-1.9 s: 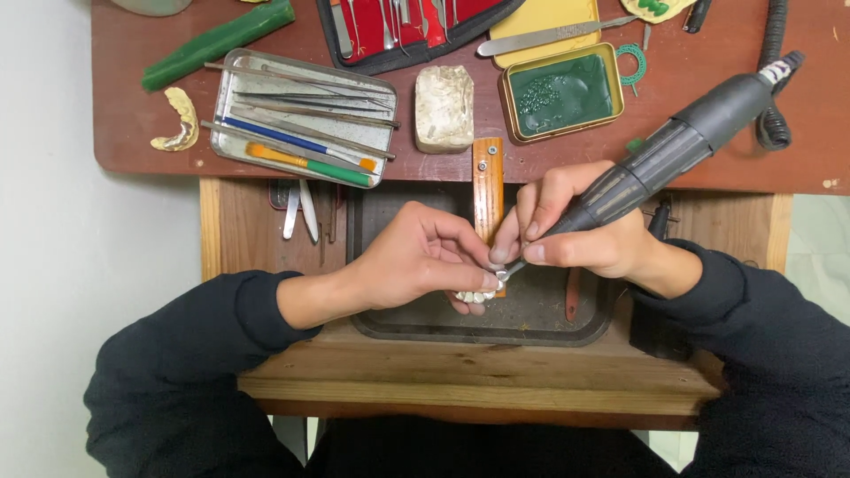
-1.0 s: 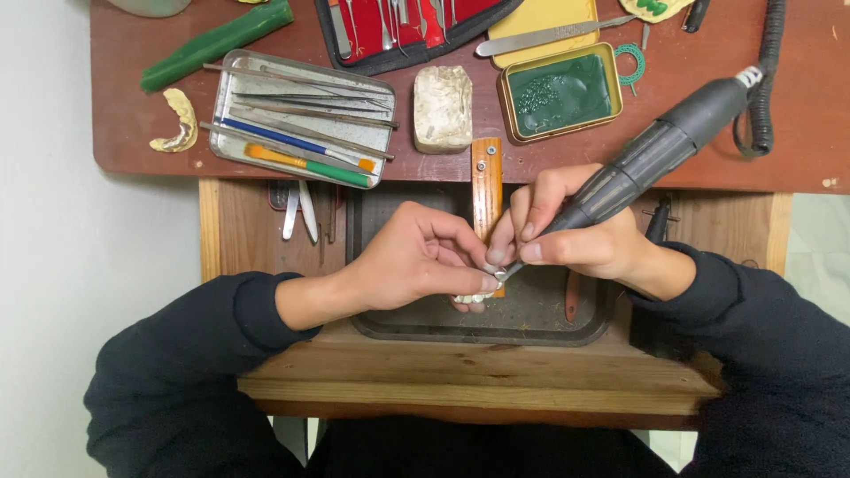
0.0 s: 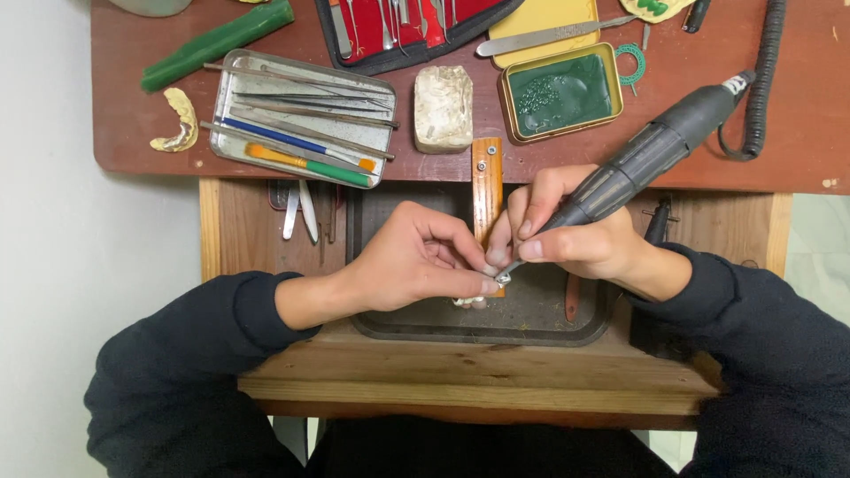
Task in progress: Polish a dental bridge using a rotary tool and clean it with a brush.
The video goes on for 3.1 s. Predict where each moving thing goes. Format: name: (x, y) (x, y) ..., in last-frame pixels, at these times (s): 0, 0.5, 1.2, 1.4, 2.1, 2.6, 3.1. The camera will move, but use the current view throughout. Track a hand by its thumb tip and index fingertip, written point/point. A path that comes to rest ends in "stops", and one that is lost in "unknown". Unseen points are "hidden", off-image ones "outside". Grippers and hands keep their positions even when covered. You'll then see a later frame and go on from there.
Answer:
dark gray rotary tool: (637, 165) (634, 164) (651, 178) (651, 176) (660, 184) (658, 179) (693, 178)
silver dental bridge: (483, 297) (500, 277) (502, 276) (500, 272) (495, 278) (495, 277) (493, 229)
left hand: (482, 288)/(481, 266) (486, 286)/(485, 263) (493, 279)/(487, 277) (491, 280)/(484, 281) (487, 269)/(484, 243) (489, 269)/(486, 246) (484, 259)/(492, 198)
right hand: (524, 254)/(532, 237) (544, 241)/(546, 225) (539, 248)/(546, 230) (545, 256)/(550, 237) (546, 245)/(554, 225) (548, 235)/(555, 216) (586, 203)/(589, 184)

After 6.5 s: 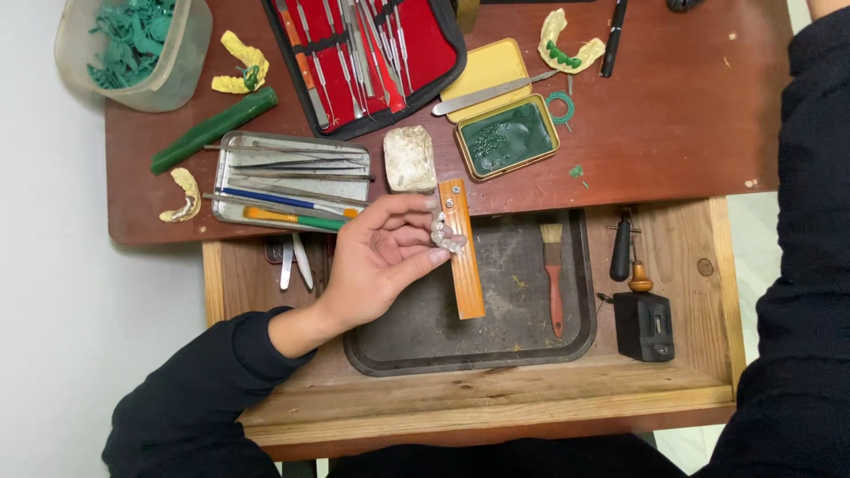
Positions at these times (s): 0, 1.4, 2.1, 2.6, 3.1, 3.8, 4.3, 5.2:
silver dental bridge: (442, 238) (442, 241) (442, 228) (444, 231) (451, 234) (456, 247) (461, 251) (457, 262)
flat brush with reddish handle: (554, 276) (554, 276) (554, 276) (545, 283) (520, 298) (513, 295) (473, 345) (465, 325)
left hand: (444, 254)/(434, 202) (440, 255)/(432, 226) (439, 242)/(438, 190) (433, 230)/(440, 197) (441, 253)/(443, 217) (443, 250)/(448, 221) (450, 258)/(463, 241) (449, 259)/(460, 243)
right hand: outside (478, 270)/(490, 267) (583, 264)/(565, 261) (543, 287)/(552, 286) (567, 285)/(582, 272) (569, 280)/(569, 264) (536, 340)/(518, 328) (519, 320)/(516, 309)

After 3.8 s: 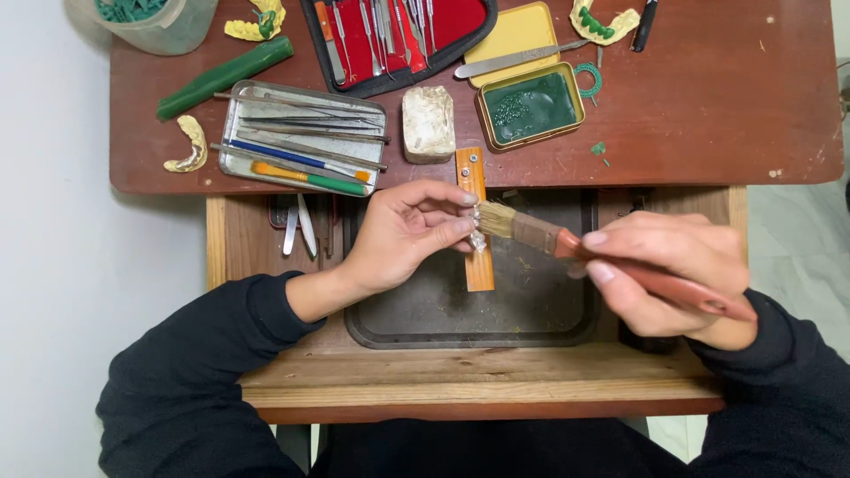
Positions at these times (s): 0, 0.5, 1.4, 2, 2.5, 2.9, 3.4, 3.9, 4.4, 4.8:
silver dental bridge: (477, 228) (480, 234) (474, 244) (480, 239) (476, 241) (476, 236) (474, 235) (473, 246) (471, 238) (474, 234)
flat brush with reddish handle: (600, 259) (559, 313) (557, 290) (556, 306) (550, 288) (547, 296) (560, 254) (566, 277) (574, 281) (606, 262)
left hand: (463, 231)/(470, 201) (468, 240)/(481, 224) (466, 240)/(479, 225) (469, 245)/(481, 232) (469, 242)/(482, 224) (466, 240)/(478, 223) (466, 236)/(477, 220) (463, 235)/(480, 222) (461, 233)/(477, 218) (458, 239)/(471, 202)
right hand: (595, 266)/(598, 250) (559, 323)/(543, 311) (542, 303)/(541, 292) (537, 310)/(546, 303) (530, 290)/(544, 282) (531, 291)/(543, 281) (556, 240)/(561, 237) (550, 268)/(560, 258) (552, 266)/(561, 257) (579, 258)/(606, 258)

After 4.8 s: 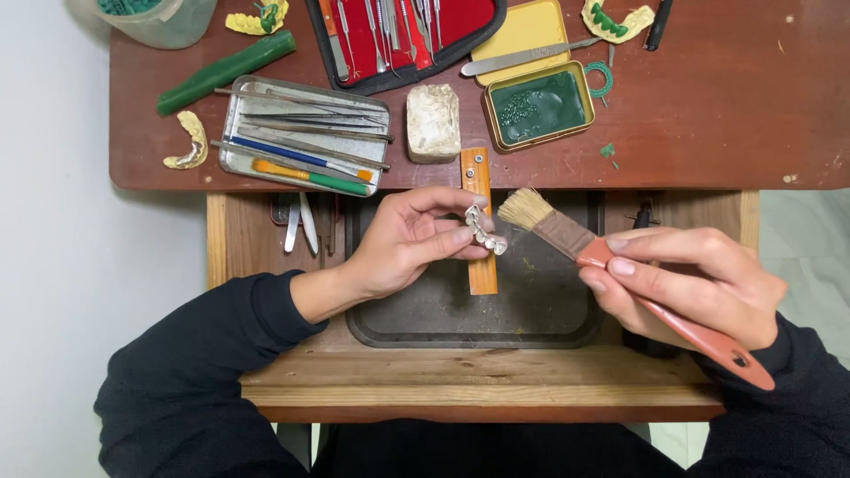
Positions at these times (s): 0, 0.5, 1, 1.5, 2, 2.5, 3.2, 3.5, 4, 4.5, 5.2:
flat brush with reddish handle: (622, 276) (594, 326) (588, 337) (585, 340) (591, 334) (565, 305) (561, 295) (593, 291) (560, 296) (595, 284) (566, 281)
left hand: (464, 239)/(478, 200) (468, 263)/(461, 244) (467, 275)/(444, 222) (466, 265)/(466, 222) (466, 271)/(457, 212) (469, 265)/(477, 220) (466, 261)/(484, 213) (464, 263)/(481, 209) (465, 265)/(484, 209) (462, 269)/(489, 213) (469, 265)/(489, 219)
right hand: (589, 262)/(618, 264) (566, 331)/(587, 324) (557, 338)/(578, 335) (554, 347)/(576, 343) (565, 334)/(585, 331) (540, 294)/(546, 289) (535, 288)/(545, 280) (563, 280)/(580, 277) (541, 287)/(550, 281) (567, 276)/(578, 268) (536, 280)/(546, 275)

